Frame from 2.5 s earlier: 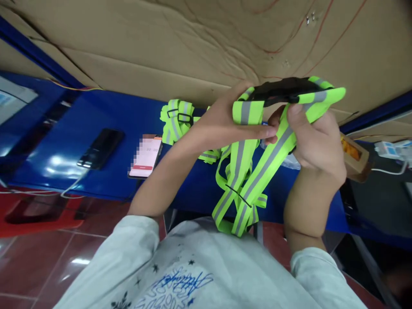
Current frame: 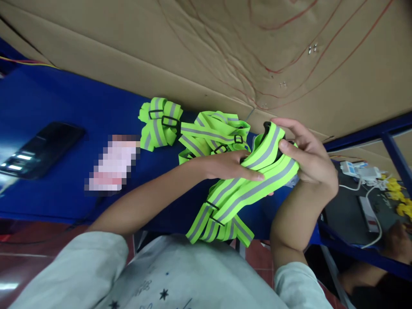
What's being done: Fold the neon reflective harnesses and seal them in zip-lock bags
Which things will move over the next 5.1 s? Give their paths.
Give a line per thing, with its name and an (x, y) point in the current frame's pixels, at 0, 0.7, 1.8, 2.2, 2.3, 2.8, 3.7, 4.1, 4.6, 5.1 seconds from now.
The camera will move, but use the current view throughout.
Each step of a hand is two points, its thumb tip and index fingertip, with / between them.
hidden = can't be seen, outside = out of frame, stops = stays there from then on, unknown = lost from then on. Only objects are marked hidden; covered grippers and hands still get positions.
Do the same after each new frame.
neon reflective harness: (248, 182) (235, 178) (238, 186) (243, 185) (244, 186) (255, 179) (235, 178) (245, 175) (232, 180) (246, 170)
left hand: (271, 185)/(274, 182) (267, 156)/(264, 162) (254, 181)/(247, 179) (249, 181)/(251, 180) (251, 185)/(251, 183) (269, 167)/(268, 151) (258, 166)/(259, 157) (261, 180)/(263, 172) (252, 175)/(249, 167) (259, 188)/(261, 184)
right hand: (273, 140)/(269, 123) (249, 135)/(253, 121) (242, 187)/(242, 128) (277, 157)/(266, 134) (272, 160)/(270, 145) (280, 145)/(300, 140) (262, 134)/(257, 124) (268, 138)/(265, 134) (243, 161)/(240, 130) (254, 149)/(256, 148)

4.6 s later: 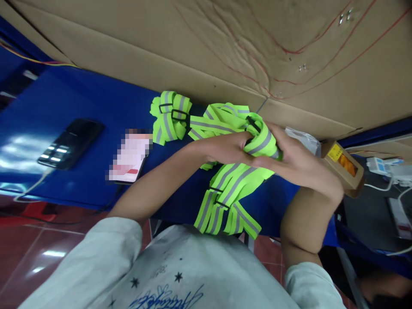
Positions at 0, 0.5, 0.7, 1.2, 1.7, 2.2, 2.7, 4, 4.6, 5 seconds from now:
neon reflective harness: (241, 174) (257, 165) (256, 164) (271, 165) (244, 173) (266, 157) (258, 155) (271, 148) (263, 145) (279, 147)
left hand: (263, 169)/(260, 161) (271, 183)/(273, 180) (269, 183)/(272, 177) (283, 190)/(283, 191) (276, 175)/(268, 179) (275, 182)/(284, 182) (265, 180)/(272, 180) (270, 181)/(272, 182) (279, 172)/(283, 167) (264, 180)/(258, 175)
right hand: (254, 155)/(251, 120) (267, 141)/(268, 140) (272, 139)/(271, 138) (290, 137)/(286, 118) (248, 156)/(248, 121) (273, 137)/(268, 131) (273, 123)/(268, 127) (281, 112)/(273, 120) (254, 134)/(272, 100) (277, 142)/(282, 132)

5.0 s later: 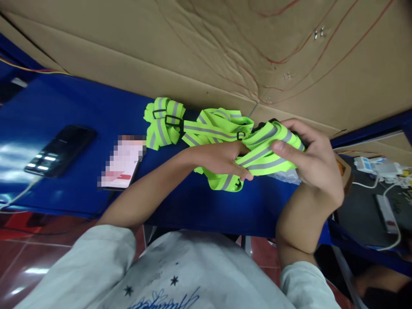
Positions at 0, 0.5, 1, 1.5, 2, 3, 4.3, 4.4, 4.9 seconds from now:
neon reflective harness: (267, 150) (256, 156) (252, 152) (250, 151) (273, 144) (263, 141) (255, 136) (254, 137) (258, 119)
left hand: (255, 182)/(250, 177) (244, 192)/(247, 187) (251, 182)/(251, 175) (255, 187)/(263, 181) (250, 179)/(243, 181) (256, 169)/(239, 171) (257, 167)/(244, 173) (254, 162)/(241, 172) (259, 135)/(254, 114)
right hand: (265, 146)/(269, 136) (271, 128)/(261, 140) (260, 135)/(260, 116) (241, 156)/(249, 122) (276, 143)/(270, 141) (274, 119)/(258, 123) unknown

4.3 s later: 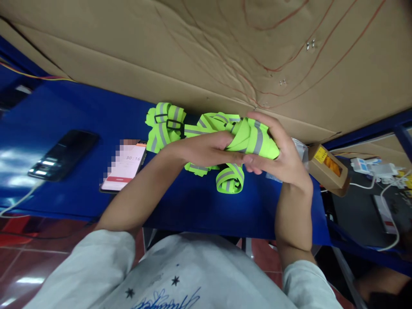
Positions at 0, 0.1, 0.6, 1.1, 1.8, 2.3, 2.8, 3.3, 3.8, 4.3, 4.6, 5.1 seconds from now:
neon reflective harness: (254, 139) (252, 140) (256, 123) (242, 116) (235, 111) (239, 137) (248, 147) (241, 143) (239, 117) (240, 114) (238, 109) (243, 101)
clear zip-lock bag: hidden hidden (303, 160) (303, 160) (284, 161) (267, 131) (255, 120) (278, 99) (262, 57) (265, 56) (278, 60) (262, 19)
left hand: (256, 168)/(244, 175) (253, 164)/(241, 173) (257, 138)/(252, 118) (248, 113)/(252, 112) (247, 114)/(243, 102) (251, 144)/(251, 134) (253, 159)/(261, 141) (250, 155)/(250, 131) (248, 126)/(236, 114) (249, 123)/(236, 111) (243, 101)/(233, 106) (245, 103)/(236, 97)

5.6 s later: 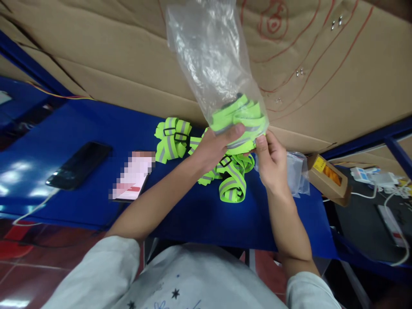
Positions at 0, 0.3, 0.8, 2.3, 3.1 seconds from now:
neon reflective harness: (239, 123) (240, 114) (233, 136) (227, 161) (229, 163)
clear zip-lock bag: (216, 67) (236, 105) (236, 134) (230, 155) (231, 157)
left hand: (253, 130)/(251, 125) (263, 142)/(259, 137) (256, 143)/(257, 145) (230, 140)/(233, 145) (233, 146)/(233, 144)
right hand: (257, 136)/(248, 133) (253, 133)/(249, 139) (259, 138)/(251, 132) (251, 150)/(254, 150) (245, 153)/(248, 154)

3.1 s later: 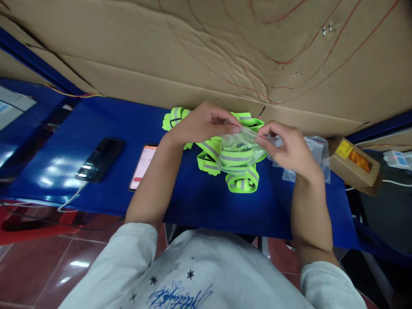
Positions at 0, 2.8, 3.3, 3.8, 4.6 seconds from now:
neon reflective harness: (238, 153) (147, 113) (139, 114) (136, 116) (136, 116)
clear zip-lock bag: (239, 146) (154, 113) (140, 118) (137, 120) (137, 120)
neon reflective harness: (224, 167) (224, 167) (224, 167) (224, 167) (230, 151)
left hand: (242, 134)/(241, 131) (157, 124)/(154, 117) (148, 136)/(151, 123) (190, 145)/(187, 125) (219, 166)/(213, 175)

